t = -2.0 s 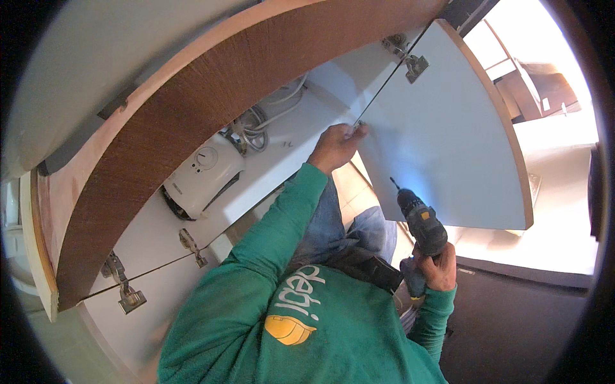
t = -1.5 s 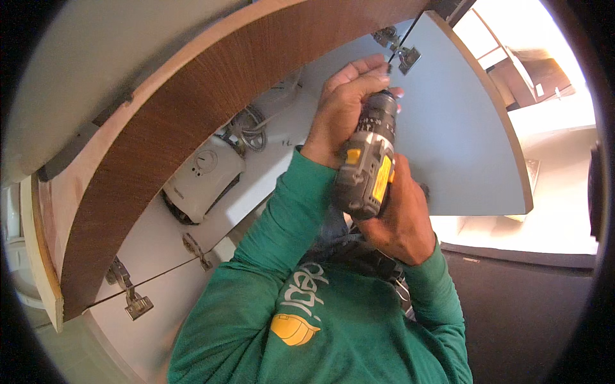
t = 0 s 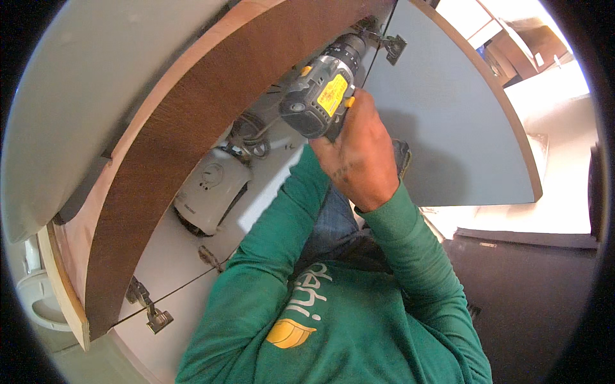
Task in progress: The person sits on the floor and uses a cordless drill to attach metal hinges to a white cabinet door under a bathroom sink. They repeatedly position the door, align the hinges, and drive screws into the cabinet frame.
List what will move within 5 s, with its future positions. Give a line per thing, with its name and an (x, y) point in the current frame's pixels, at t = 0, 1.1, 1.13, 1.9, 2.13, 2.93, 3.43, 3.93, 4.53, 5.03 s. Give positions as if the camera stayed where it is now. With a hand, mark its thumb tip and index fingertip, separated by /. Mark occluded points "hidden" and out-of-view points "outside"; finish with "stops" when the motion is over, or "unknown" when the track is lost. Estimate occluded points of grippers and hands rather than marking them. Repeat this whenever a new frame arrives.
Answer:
gray and yellow cordless drill: (322, 94) (297, 87) (296, 88) (286, 90) (282, 84) (285, 87) (283, 89) (284, 86) (288, 97) (291, 103)
white cabinet door with wood edging: (450, 120) (450, 120) (450, 120) (442, 132) (441, 131) (442, 130) (439, 120) stops
left hand: (336, 69)/(359, 69) (312, 139)/(332, 103) (314, 135)/(331, 101) (311, 91)/(315, 93) (311, 86)/(308, 95) (307, 93)/(306, 91) (305, 100)/(308, 95) (301, 93)/(302, 95) (320, 112)/(317, 100) (322, 121)/(322, 106)
right hand: (318, 132)/(347, 100) (308, 126)/(344, 88) (308, 124)/(345, 87) (492, 210)/(503, 186) (490, 173)/(490, 164) (497, 175)/(492, 168) (494, 174)/(490, 165) (495, 174)/(488, 164) (489, 175)/(486, 165) (500, 177)/(493, 167)

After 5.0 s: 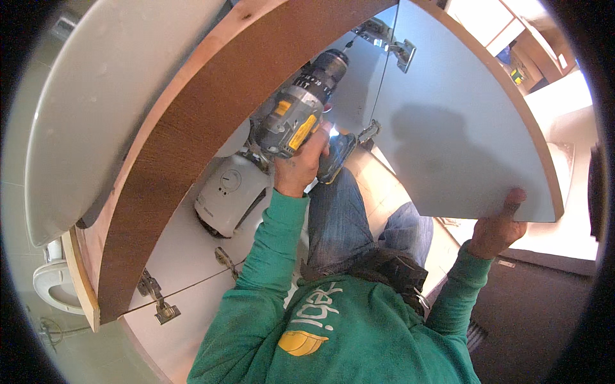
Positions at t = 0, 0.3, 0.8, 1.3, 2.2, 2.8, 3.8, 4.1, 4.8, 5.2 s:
gray and yellow cordless drill: (296, 113) (299, 113) (293, 107) (291, 93) (291, 102) (259, 191) stops
white cabinet door with wood edging: (457, 130) (460, 130) (460, 131) (460, 123) (458, 122) (454, 125) (457, 126) (452, 123) stops
left hand: (328, 131)/(329, 116) (332, 128)/(333, 111) (326, 124)/(327, 107) (315, 100)/(315, 103) (315, 115)/(316, 110) (280, 188)/(273, 183) (277, 194)/(257, 181) (265, 216)/(247, 210) (361, 28)/(360, 32) (353, 34)/(354, 37)
right hand: (519, 192)/(514, 179) (525, 194)/(518, 179) (525, 193)/(519, 179) (525, 187)/(518, 175) (522, 188)/(510, 178) (528, 187)/(513, 173) (523, 185)/(507, 176) (517, 185)/(503, 178) stops

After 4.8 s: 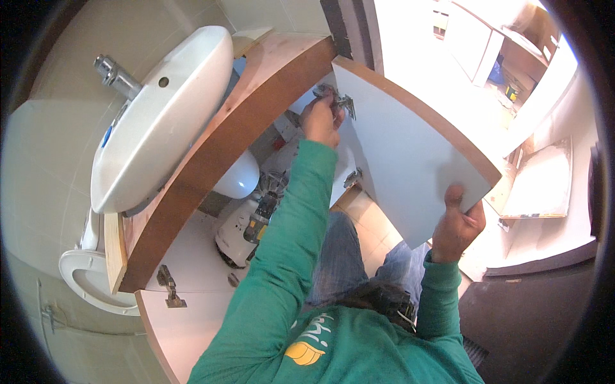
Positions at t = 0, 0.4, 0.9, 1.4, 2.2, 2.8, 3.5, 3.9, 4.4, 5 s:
gray and yellow cordless drill: (259, 219) (259, 219) (259, 219) (259, 219) (259, 219) (259, 219) (259, 219) (268, 224) (268, 229) (268, 219)
white cabinet door with wood edging: (410, 154) (411, 150) (411, 147) (410, 150) (417, 156) (397, 176) (436, 151) (443, 138) (443, 140) (411, 151)
left hand: (329, 92)/(331, 94) (324, 97)/(327, 99) (323, 96)/(315, 95) (324, 95)/(323, 96) (332, 94)/(324, 91) (326, 96)/(323, 98) (301, 149)/(295, 143) (286, 236)/(266, 238) (278, 231)/(271, 229) (278, 218)/(270, 218)
right hand: (456, 185)/(455, 182) (456, 190)/(455, 187) (460, 187)/(459, 183) (453, 191)/(454, 190) (419, 211)/(410, 214) (388, 203)/(378, 215) (398, 194)/(391, 205) (396, 192)/(384, 202) (400, 189)/(388, 194) (443, 215)/(455, 187)

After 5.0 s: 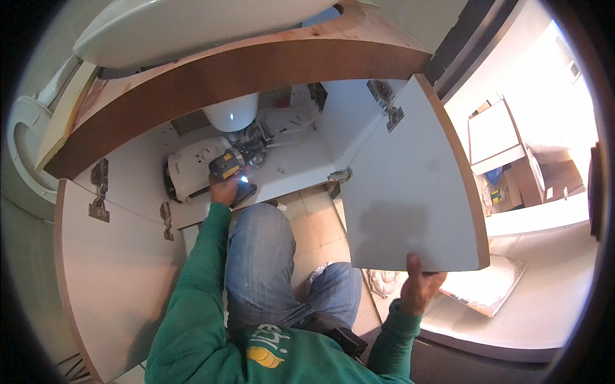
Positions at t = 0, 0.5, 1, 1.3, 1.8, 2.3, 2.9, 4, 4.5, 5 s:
gray and yellow cordless drill: (232, 166) (266, 143) (291, 108) (295, 109) (299, 112) (296, 111) (299, 109) (296, 104) stops
left hand: (244, 171)/(235, 165) (282, 159)/(276, 146) (308, 108)/(306, 112) (316, 114)/(310, 117) (319, 116)/(312, 119) (318, 114)/(312, 118) (321, 114)/(313, 122) (316, 113)/(306, 112) (316, 116)/(310, 120) (316, 120)/(310, 121)
right hand: (415, 256)/(432, 240) (429, 238)/(438, 225) (428, 235)/(432, 226) (429, 233)/(434, 224) (435, 239)/(445, 229) (439, 240)/(445, 230) stops

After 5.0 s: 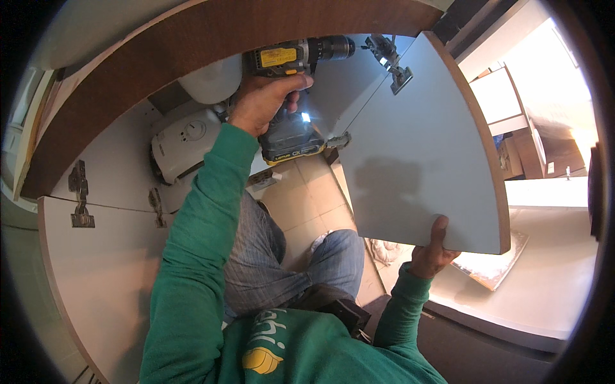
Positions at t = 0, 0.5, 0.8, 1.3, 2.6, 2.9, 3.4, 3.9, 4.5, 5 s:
gray and yellow cordless drill: (285, 67) (286, 75) (287, 75) (286, 78) (300, 68) (303, 66) (289, 76) (299, 65) (298, 65) (285, 69)
left hand: (310, 82)/(303, 84) (314, 89)/(309, 88) (314, 89)/(308, 89) (313, 89)/(307, 89) (320, 84)/(308, 78) (321, 82)/(308, 73) (321, 86)/(315, 93) (315, 79)/(305, 66) (311, 82)/(305, 72) (306, 83)/(297, 76)
right hand: (444, 218)/(453, 210) (443, 217)/(453, 209) (442, 218)/(450, 210) (434, 220)/(442, 212) (456, 216)/(459, 209) (466, 216)/(471, 205) (464, 220)/(471, 207) (467, 218)/(474, 207) (466, 218)/(473, 207) (462, 220)/(469, 209)

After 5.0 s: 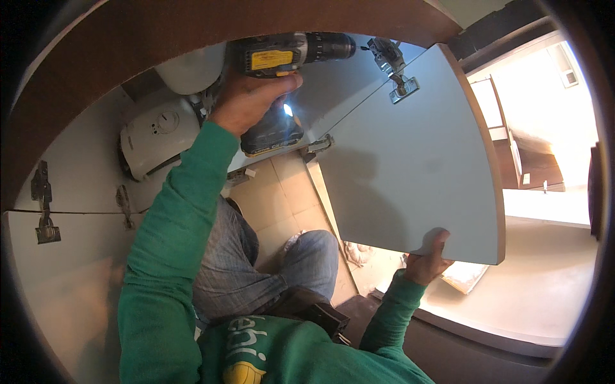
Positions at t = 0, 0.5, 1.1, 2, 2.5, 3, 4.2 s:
gray and yellow cordless drill: (277, 62) (250, 70) (230, 83) (192, 135) (207, 127) stops
left hand: (299, 80)/(288, 71) (255, 92)/(246, 79) (246, 100)/(235, 89) (198, 152)/(198, 141) (197, 163)/(187, 159) (380, 62)/(368, 52) (381, 65)/(380, 43)
right hand: (445, 234)/(451, 223) (437, 233)/(445, 223) (432, 234)/(441, 227) (425, 237)/(435, 229) (421, 231)/(434, 224) (418, 235)/(428, 228) (409, 240)/(408, 238)

